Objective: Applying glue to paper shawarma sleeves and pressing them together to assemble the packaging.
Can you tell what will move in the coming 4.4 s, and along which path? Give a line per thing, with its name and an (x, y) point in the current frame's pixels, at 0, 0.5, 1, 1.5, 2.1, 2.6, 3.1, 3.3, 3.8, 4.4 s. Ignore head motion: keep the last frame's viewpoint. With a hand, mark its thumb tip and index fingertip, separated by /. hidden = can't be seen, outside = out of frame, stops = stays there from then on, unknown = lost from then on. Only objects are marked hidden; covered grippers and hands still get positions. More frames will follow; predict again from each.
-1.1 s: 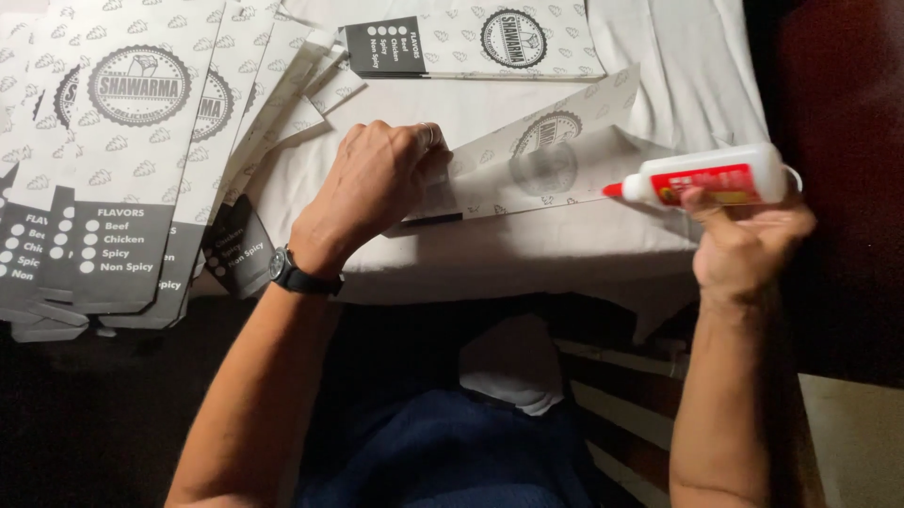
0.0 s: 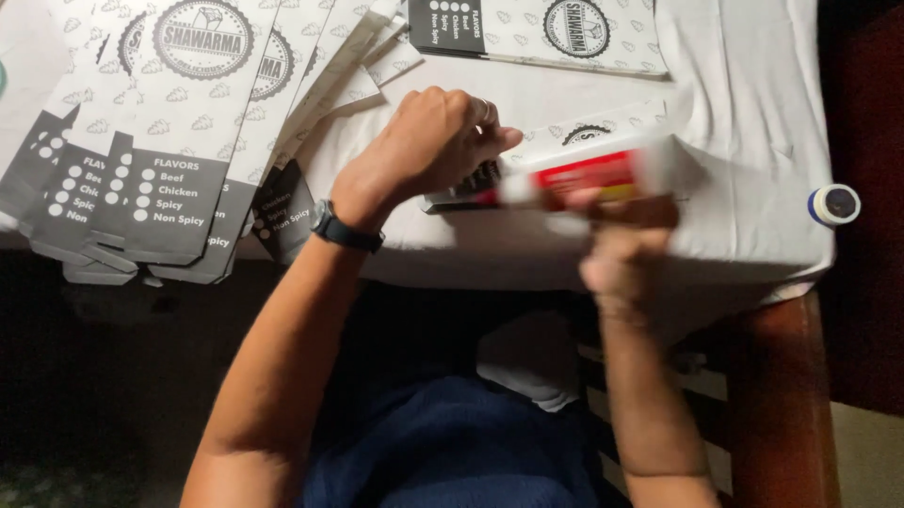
white glue bottle with red label: (586, 176) (773, 201) (781, 195) (781, 195) (781, 195) (781, 195) (781, 195) (781, 195) (778, 205) (747, 182)
printed paper shawarma sleeve: (554, 148) (558, 158) (558, 159) (552, 160) (549, 161) (530, 157) (531, 237) (338, 98) (227, 101) (227, 101)
printed paper shawarma sleeve: (541, 28) (541, 28) (541, 28) (541, 28) (541, 28) (541, 28) (536, 25) (556, 101) (560, 166) (564, 162)
left hand: (514, 135)/(476, 151) (511, 177)/(509, 179) (515, 194)/(515, 179) (556, 219)/(555, 170) (575, 181)/(584, 131) (441, 185)/(407, 131) (477, 260)/(511, 203) (266, 125)/(250, 109) (399, 138)/(412, 119) (506, 174)/(486, 195)
right hand: (587, 198)/(599, 188) (778, 187)/(815, 170) (622, 237)/(681, 165) (588, 201)/(603, 142) (618, 135)/(655, 81) (645, 125)/(682, 69) (612, 71)/(585, 40) (649, 132)/(605, 118) (762, 193)/(802, 177) (728, 189)/(798, 179)

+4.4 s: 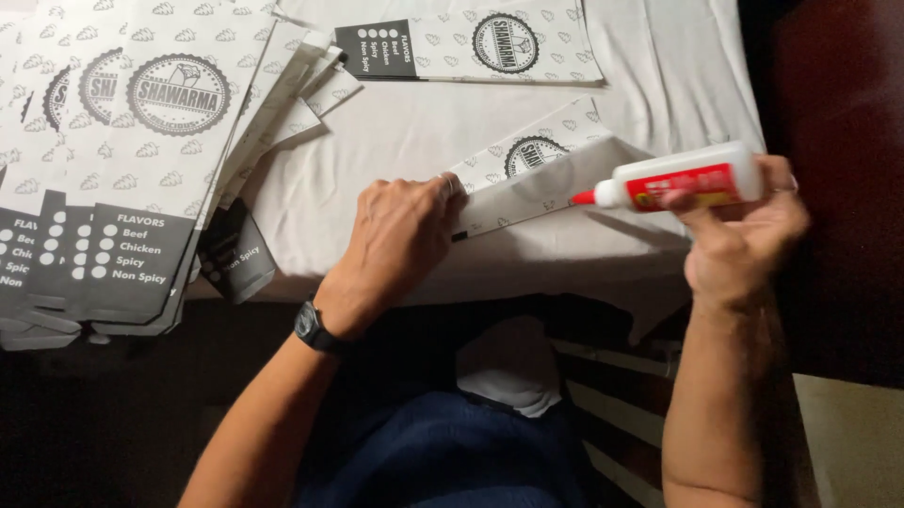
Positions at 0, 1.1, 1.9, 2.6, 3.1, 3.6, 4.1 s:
white glue bottle with red label: (678, 182) (522, 213) (669, 168) (674, 152) (674, 152) (674, 152) (665, 163)
printed paper shawarma sleeve: (508, 176) (511, 162) (504, 180) (504, 181) (496, 190) (313, 142) (103, 136)
printed paper shawarma sleeve: (470, 47) (470, 47) (470, 47) (470, 47) (470, 47) (468, 43) (488, 178)
left hand: (456, 193)/(439, 214) (435, 173)/(439, 178) (476, 248)/(485, 222) (387, 276)/(386, 256) (465, 249)/(487, 216) (217, 180)/(191, 130) (315, 186)/(339, 166)
right hand: (667, 188)/(728, 173) (511, 231)/(552, 199) (663, 156)/(689, 117) (569, 230)/(614, 155) (587, 171)/(608, 151) (545, 82)/(538, 70) (660, 159)/(665, 142)

